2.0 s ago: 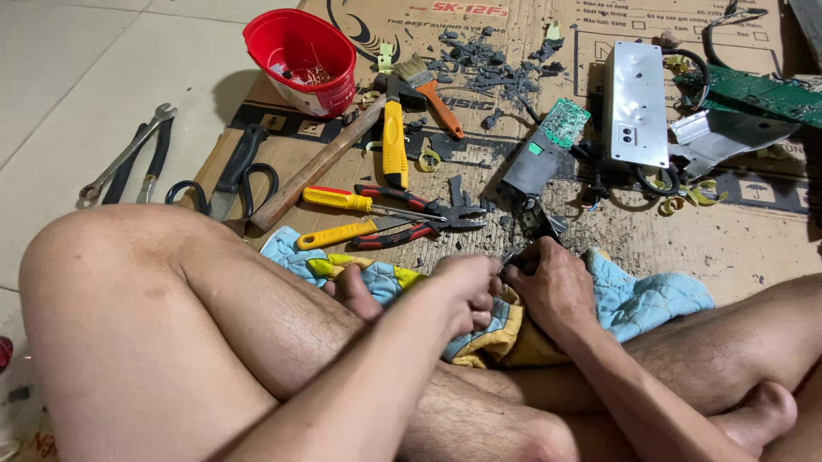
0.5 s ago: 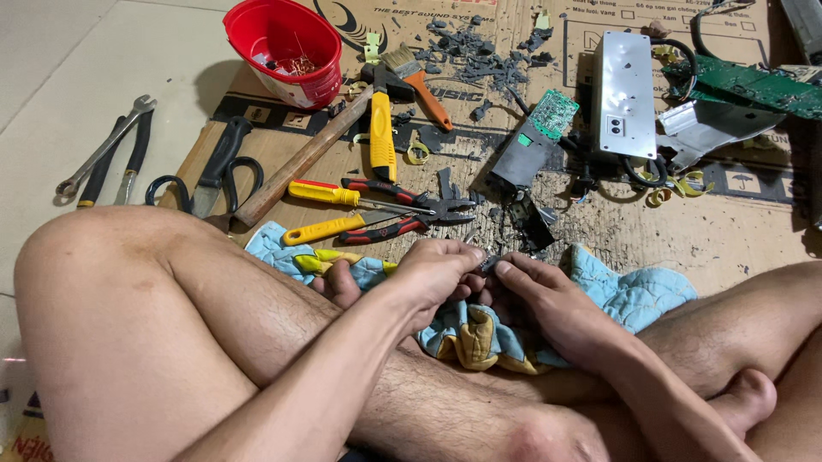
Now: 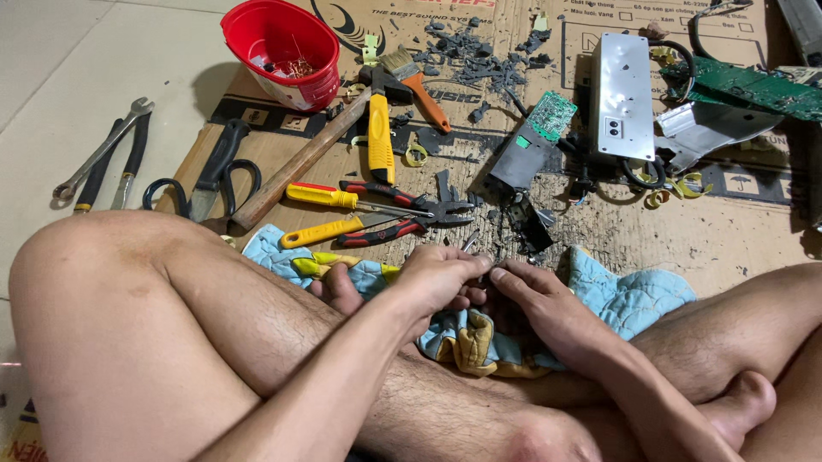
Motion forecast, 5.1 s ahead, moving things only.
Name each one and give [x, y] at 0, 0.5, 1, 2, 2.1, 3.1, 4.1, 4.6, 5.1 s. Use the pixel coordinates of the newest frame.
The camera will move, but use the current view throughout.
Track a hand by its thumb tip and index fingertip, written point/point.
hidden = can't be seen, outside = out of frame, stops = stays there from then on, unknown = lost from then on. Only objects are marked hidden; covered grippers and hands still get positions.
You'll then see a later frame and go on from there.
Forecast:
yellow-handled thin blade tool: [345, 226] [345, 226] [345, 226] [345, 226] [345, 226] [376, 224] [543, 251] [539, 256] [535, 264]
small dark circuit board fragment: [488, 273] [511, 256] [493, 264] [504, 274] [504, 273] [502, 257] [525, 246] stops
left hand: [488, 258]/[486, 269] [474, 250]/[485, 249] [486, 256]/[488, 250] [426, 224]/[421, 226] [443, 248]/[436, 250] [370, 239]/[356, 216] [515, 255]/[516, 227] [508, 261]/[514, 234] [508, 262]/[514, 231]
right hand: [486, 274]/[477, 298] [509, 254]/[499, 267] [486, 268]/[490, 270] [504, 261]/[501, 264] [503, 262]/[502, 264] [506, 261]/[503, 254] [533, 257]/[533, 256] [528, 259]/[521, 253] [533, 259]/[522, 251]

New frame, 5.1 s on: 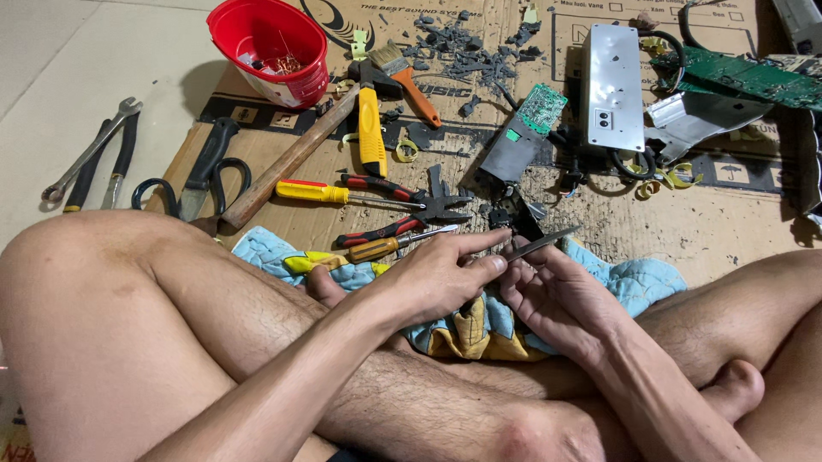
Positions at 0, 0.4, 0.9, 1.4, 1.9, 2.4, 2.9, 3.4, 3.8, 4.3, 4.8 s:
small dark circuit board fragment: [518, 244] [512, 243] [509, 247] [505, 248] [505, 247] [504, 252] [504, 257] [503, 263] [505, 255] [509, 256] hidden
left hand: [496, 255]/[503, 224] [489, 260]/[496, 230] [490, 267]/[497, 236] [489, 264]/[493, 243] [491, 261]/[495, 242] [492, 266]/[492, 245] [495, 264]/[496, 245] [490, 257]/[495, 252] [493, 255]/[489, 244] [489, 261]/[495, 246] [490, 266]/[496, 250]
right hand: [524, 252]/[513, 244] [524, 259]/[510, 246] [523, 253]/[506, 242] [511, 252]/[506, 249] [505, 253]/[500, 240] [505, 247]/[498, 244] [504, 251]/[500, 251] [501, 258]/[499, 257] [504, 252]/[502, 252] [502, 251]/[503, 242] [501, 252]/[499, 249]

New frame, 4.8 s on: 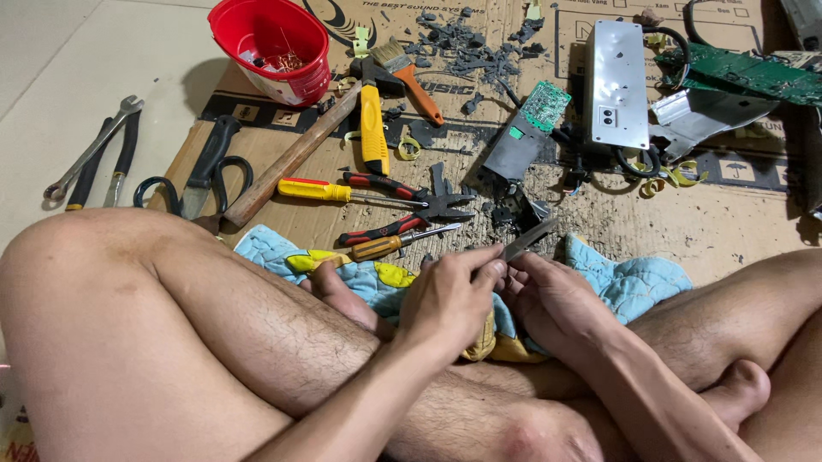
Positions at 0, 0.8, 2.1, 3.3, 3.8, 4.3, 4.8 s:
right hand: [504, 251]/[502, 248] [508, 249]/[506, 248] [524, 242]/[517, 237] [518, 248]/[509, 232] [521, 248]/[510, 230] [515, 251]/[507, 230] [518, 256]/[510, 233]

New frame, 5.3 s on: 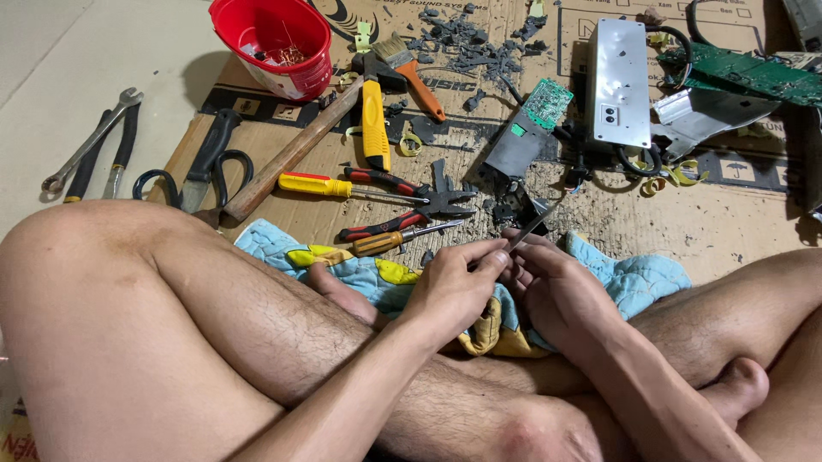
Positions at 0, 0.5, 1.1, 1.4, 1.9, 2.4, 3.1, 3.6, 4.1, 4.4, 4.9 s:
yellow-handled thin blade tool: [511, 244] [508, 241] [514, 249] [512, 247] [509, 246] [483, 221] [506, 245] [506, 236] [514, 243] stops
left hand: [498, 250]/[507, 240] [500, 250]/[497, 230] [506, 261]/[502, 238] [495, 261]/[492, 233] [490, 256]/[497, 232] [467, 241]/[473, 235] [498, 257]/[490, 242] [496, 250]/[495, 240] [507, 254]/[499, 245] stops
right hand: [515, 244]/[507, 230] [513, 248]/[514, 238] [516, 261]/[525, 251] [521, 261]/[533, 259] [515, 261]/[534, 259] [517, 261]/[532, 258] [515, 263]/[530, 261] [501, 256]/[528, 264] [503, 254]/[530, 256] [510, 249]/[528, 249] [512, 252]/[517, 248]

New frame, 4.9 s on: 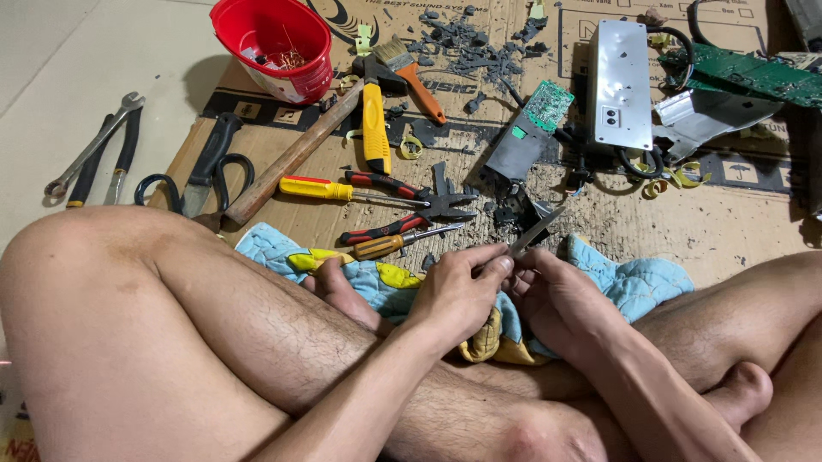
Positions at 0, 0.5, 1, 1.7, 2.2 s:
left hand: [501, 258]/[502, 248] [507, 266]/[508, 235] [508, 269]/[511, 240] stops

